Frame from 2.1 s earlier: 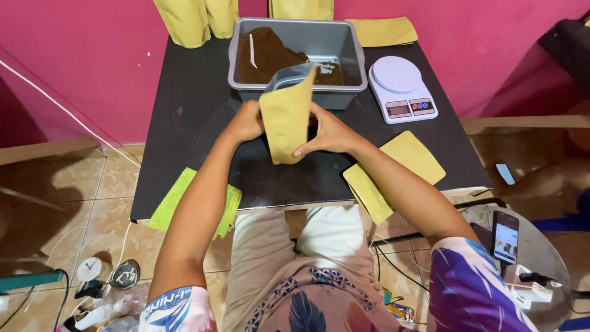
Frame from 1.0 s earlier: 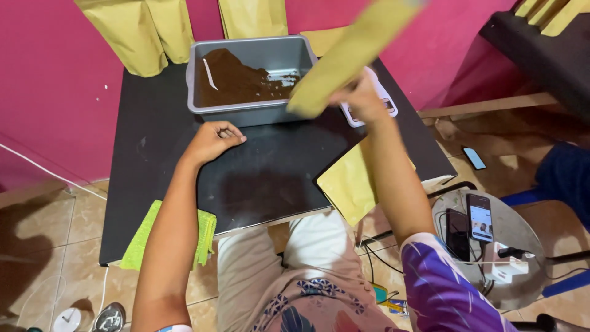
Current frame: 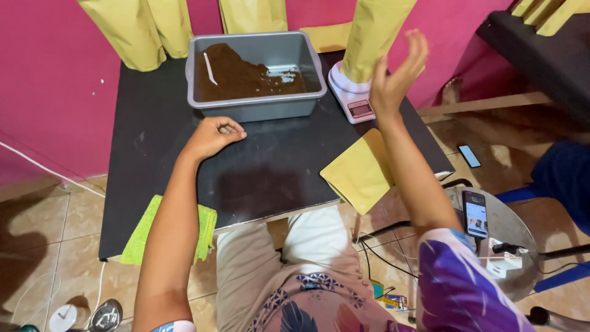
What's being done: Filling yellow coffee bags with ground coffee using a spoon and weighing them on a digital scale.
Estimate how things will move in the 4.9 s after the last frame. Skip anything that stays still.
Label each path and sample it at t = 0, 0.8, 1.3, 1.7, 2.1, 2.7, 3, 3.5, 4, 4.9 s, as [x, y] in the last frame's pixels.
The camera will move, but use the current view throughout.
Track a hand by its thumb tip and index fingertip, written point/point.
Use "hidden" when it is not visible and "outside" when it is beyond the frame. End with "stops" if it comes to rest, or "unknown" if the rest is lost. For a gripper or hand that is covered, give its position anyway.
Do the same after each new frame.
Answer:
open yellow coffee bag: [373, 35] [373, 35] [373, 35] [377, 22] [218, 83] [174, 87] [186, 76] [183, 74] [183, 75] [193, 72]
white plastic spoon: [209, 69] [209, 69] [209, 69] [209, 69] [209, 69] [209, 69] [209, 69] [239, 46] [239, 54] [248, 3]
left hand: [241, 135]/[241, 135] [242, 137]/[242, 132] [238, 133]/[240, 132] [225, 121]/[231, 124] [194, 130]/[204, 69] [192, 85]/[155, 45] [217, 85]/[158, 34] [217, 84]/[156, 37] [211, 89]/[176, 47] [224, 88]/[185, 47]
right hand: [381, 62]/[404, 36] [407, 98]/[408, 84] [382, 50]/[408, 37] [376, 44]/[386, 36] [253, 104]/[251, 78] [246, 84]/[254, 80] [261, 79]/[262, 66] [255, 34]/[255, 43] [255, 45]/[251, 53] outside

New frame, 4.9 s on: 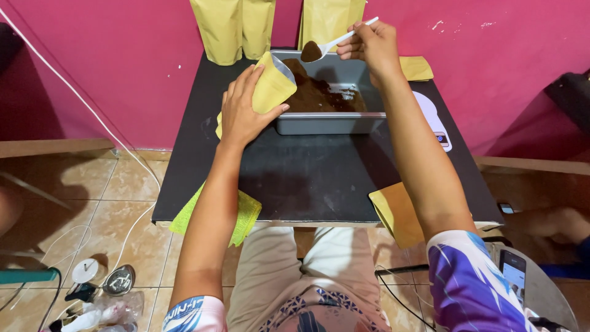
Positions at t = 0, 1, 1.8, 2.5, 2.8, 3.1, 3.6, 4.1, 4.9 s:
open yellow coffee bag: [267, 90] [241, 85] [267, 91] [270, 91] [263, 92] [260, 92] [275, 111] [301, 127] [342, 131]
white plastic spoon: [337, 41] [332, 65] [336, 66] [293, 66] [325, 34] [294, 68] stops
left hand: [286, 107]/[261, 66] [261, 88]/[223, 60] [285, 105]/[258, 63] [288, 105]/[259, 63] [278, 97]/[249, 61] [278, 98]/[244, 61] [278, 100]/[251, 66] [303, 122]/[278, 75] [312, 140]/[309, 135]
right hand: [360, 25]/[350, 30] [340, 51]/[337, 56] [351, 52]/[346, 57] [304, 58]/[298, 56] [336, 24]/[331, 23] [294, 64]/[296, 64] [305, 144]/[309, 92] [296, 179]/[318, 106] [318, 178]/[349, 118]

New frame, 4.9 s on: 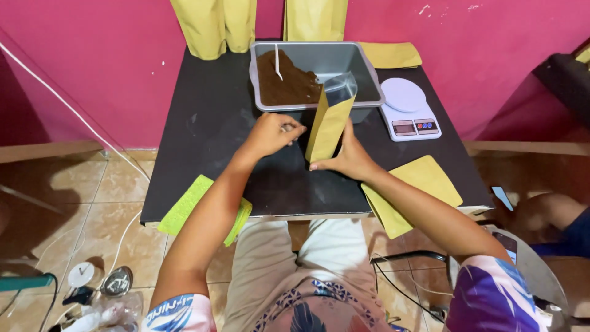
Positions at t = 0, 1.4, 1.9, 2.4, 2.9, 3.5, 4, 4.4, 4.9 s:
open yellow coffee bag: [330, 120] [329, 121] [338, 123] [422, 75] [431, 71] [424, 78] [424, 78] [424, 78] [418, 82]
left hand: [301, 130]/[298, 125] [292, 132]/[294, 123] [288, 134]/[291, 128] [288, 135]/[292, 128] [285, 135]/[289, 129] [286, 136]/[289, 130] [288, 137]/[291, 131] [279, 124]/[281, 123] [261, 135]/[261, 132]
right hand: [307, 168]/[337, 107] [322, 165]/[320, 134] [329, 158]/[329, 134] [377, 121]/[379, 100] [410, 100]/[428, 78] [446, 98]/[457, 86] [453, 102]/[460, 93] [439, 101]/[453, 90] [443, 133]/[465, 126]

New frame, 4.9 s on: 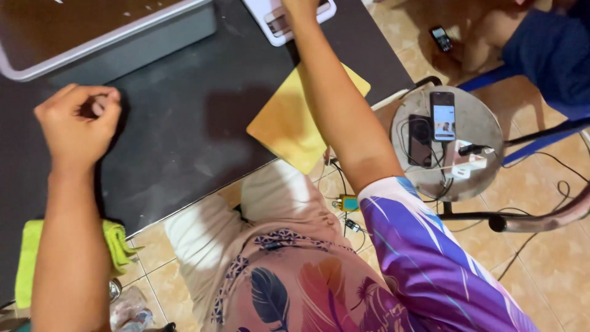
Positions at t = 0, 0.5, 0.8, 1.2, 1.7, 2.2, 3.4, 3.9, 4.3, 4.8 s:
open yellow coffee bag: outside outside outside outside [81, 74] [97, 60] [94, 64] [101, 64] [100, 65] [101, 58]
left hand: [113, 95]/[111, 90] [120, 95]/[115, 79] [133, 96]/[125, 71] [131, 89]/[131, 78] [148, 89]/[143, 84] [145, 85]/[146, 74] [138, 82]/[138, 69] [142, 81]/[143, 71] [139, 83]/[142, 78] [151, 101]/[141, 88]
right hand: outside outside outside outside [178, 103]/[158, 46] [190, 104]/[170, 64] [194, 105]/[181, 69] [194, 110]/[175, 64] [192, 107]/[177, 65] [191, 103]/[181, 66]

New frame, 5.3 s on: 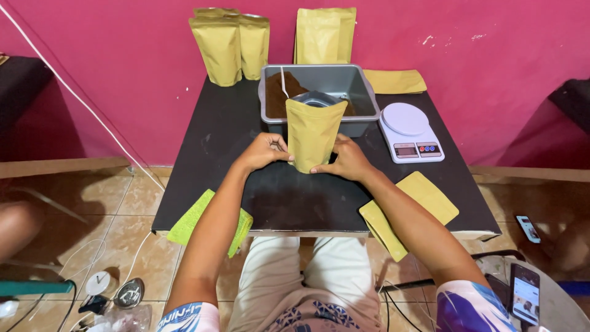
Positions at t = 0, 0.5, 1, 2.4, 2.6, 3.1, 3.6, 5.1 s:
left hand: [293, 160]/[288, 152] [293, 162]/[291, 151] [293, 162]/[291, 151] [293, 167]/[295, 144] [295, 165]/[296, 140] [304, 168]/[298, 145] [302, 164]/[293, 143] [302, 161]/[298, 145]
right hand: [312, 173]/[319, 154] [313, 173]/[319, 156] [313, 173]/[320, 155] [331, 155]/[332, 152] [337, 147]/[333, 140] [330, 159]/[332, 153] [320, 163]/[324, 147] [314, 161]/[320, 143]

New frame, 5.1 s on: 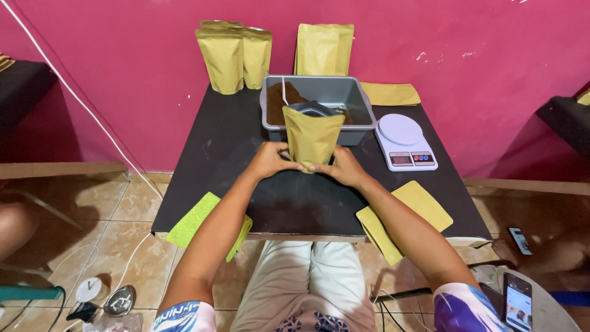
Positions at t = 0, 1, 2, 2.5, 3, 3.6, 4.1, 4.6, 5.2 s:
open yellow coffee bag: [313, 137] [314, 141] [316, 138] [324, 134] [312, 142] [314, 142] [313, 140] [313, 141] [335, 121]
left hand: [299, 170]/[296, 154] [287, 168]/[291, 161] [291, 167]/[289, 161] [286, 165]/[289, 155] [287, 169]/[290, 161] [291, 172]/[289, 165] [297, 179]/[293, 159] [300, 179]/[294, 162] [301, 176]/[298, 143]

